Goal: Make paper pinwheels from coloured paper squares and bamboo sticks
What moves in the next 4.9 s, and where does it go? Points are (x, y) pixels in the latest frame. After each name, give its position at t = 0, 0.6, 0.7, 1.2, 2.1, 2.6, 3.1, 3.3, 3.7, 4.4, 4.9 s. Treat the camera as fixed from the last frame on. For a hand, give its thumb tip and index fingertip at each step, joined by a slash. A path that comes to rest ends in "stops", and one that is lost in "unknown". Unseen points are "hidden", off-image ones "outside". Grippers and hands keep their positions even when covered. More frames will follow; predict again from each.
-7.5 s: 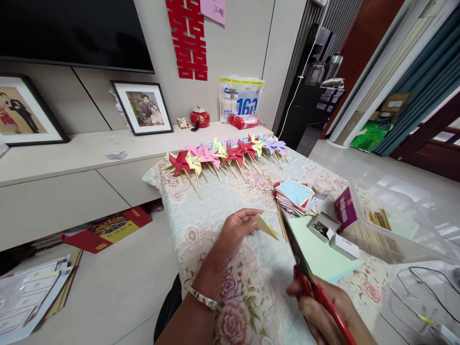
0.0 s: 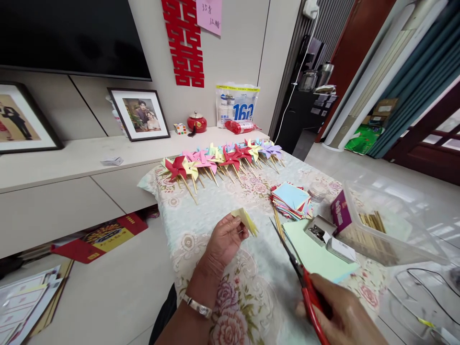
red-handled scissors: (303, 276) (314, 255) stops
pale yellow paper square: (247, 220) (253, 223) (253, 224) (250, 224) (256, 228) (252, 227) (251, 230) (251, 231) (248, 229) (251, 228) (253, 222)
left hand: (243, 219)/(242, 216) (249, 220)/(247, 222) (250, 220)/(249, 222) (248, 220)/(248, 224) (251, 221)/(252, 216) (247, 222)/(243, 218) (247, 221)/(245, 220) (247, 222)/(244, 221) (243, 219)/(240, 219) (238, 213)/(243, 219) (241, 214)/(244, 221)
right hand: (302, 290)/(312, 304) (320, 266)/(328, 278) (320, 266)/(329, 280) (255, 213)/(254, 215) (256, 216)/(258, 224) (261, 213)/(253, 214) (256, 218)/(252, 214) (255, 219)/(252, 215) (254, 227)/(250, 217) (253, 224)/(256, 225) (255, 219)/(258, 225)

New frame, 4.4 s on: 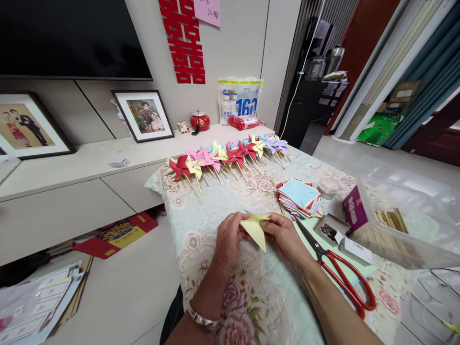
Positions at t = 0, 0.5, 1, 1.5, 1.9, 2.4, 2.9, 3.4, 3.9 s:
pale yellow paper square: (256, 228) (258, 222) (261, 220) (255, 217) (249, 220) (250, 221) (252, 211) (245, 213) (243, 215)
left hand: (242, 212)/(248, 219) (246, 214)/(249, 221) (252, 218)/(251, 217) (259, 224)/(255, 217) (256, 222)/(251, 214) (255, 222)/(251, 215) (246, 213)/(248, 207) (250, 215)/(246, 207) (247, 214)/(242, 209)
right hand: (259, 224)/(261, 225) (260, 219)/(264, 225) (264, 215)/(266, 219) (257, 219)/(259, 222) (260, 216)/(258, 214) (261, 219)/(262, 217) (260, 219)/(263, 215) (252, 226)/(254, 219) (264, 219)/(263, 216)

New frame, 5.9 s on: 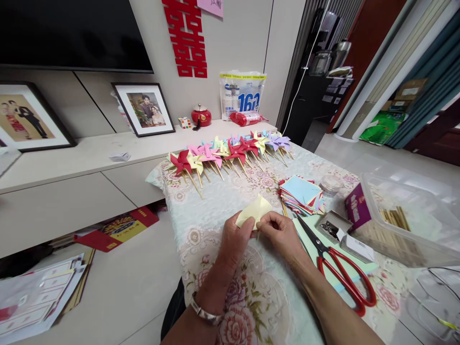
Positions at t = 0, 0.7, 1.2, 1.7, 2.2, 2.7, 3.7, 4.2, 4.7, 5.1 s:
pale yellow paper square: (254, 212) (254, 212) (257, 217) (263, 224) (263, 220) (259, 218) (247, 215) (249, 215) stops
left hand: (255, 219)/(256, 222) (257, 220)/(256, 222) (256, 221)/(256, 226) (264, 230)/(263, 233) (265, 223)/(264, 213) (264, 222)/(262, 213) (249, 217)/(249, 209) (252, 220)/(253, 213) (255, 224)/(257, 215) (256, 223)/(256, 216)
right hand: (257, 223)/(263, 230) (258, 222)/(262, 230) (274, 209)/(275, 196) (266, 230)/(264, 200) (266, 222)/(267, 200) (260, 220)/(264, 204) (261, 227)/(254, 227) (259, 231)/(258, 234) (260, 228)/(262, 233) (261, 228)/(264, 233)

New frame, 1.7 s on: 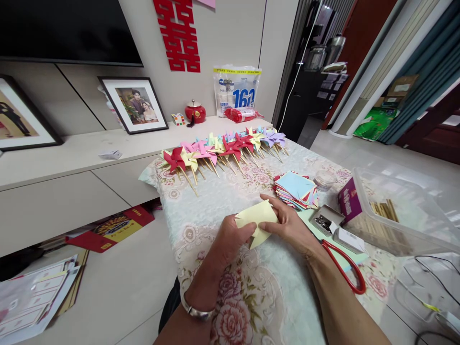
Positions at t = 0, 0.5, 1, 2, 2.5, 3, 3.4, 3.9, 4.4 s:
pale yellow paper square: (257, 219) (257, 216) (253, 213) (241, 211) (244, 211) (246, 211) (247, 211) (246, 213) (249, 255)
left hand: (258, 226)/(258, 229) (259, 219)/(259, 209) (258, 218)/(256, 208) (243, 213)/(244, 205) (246, 216)/(247, 209) (250, 219)/(251, 211) (251, 219)/(250, 211) (251, 221)/(251, 213) (255, 267)/(258, 251)
right hand: (261, 225)/(258, 195) (260, 218)/(261, 196) (254, 215)/(259, 199) (255, 222)/(248, 223) (253, 226)/(253, 230) (254, 223)/(257, 229) (256, 223)/(258, 228) (256, 227)/(258, 232) (260, 268)/(263, 273)

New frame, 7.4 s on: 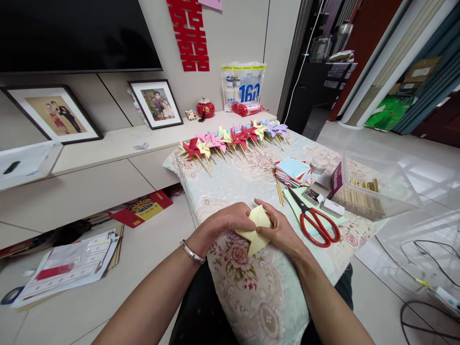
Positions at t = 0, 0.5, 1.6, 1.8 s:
pale yellow paper square: (257, 228) (262, 217) (252, 214) (246, 212)
left hand: (251, 231)/(253, 233) (260, 215)/(261, 210) (254, 215)/(256, 210) (247, 212)/(249, 210)
right hand: (258, 230)/(254, 201) (264, 217)/(268, 193) (270, 209)/(274, 195) (263, 215)/(260, 211)

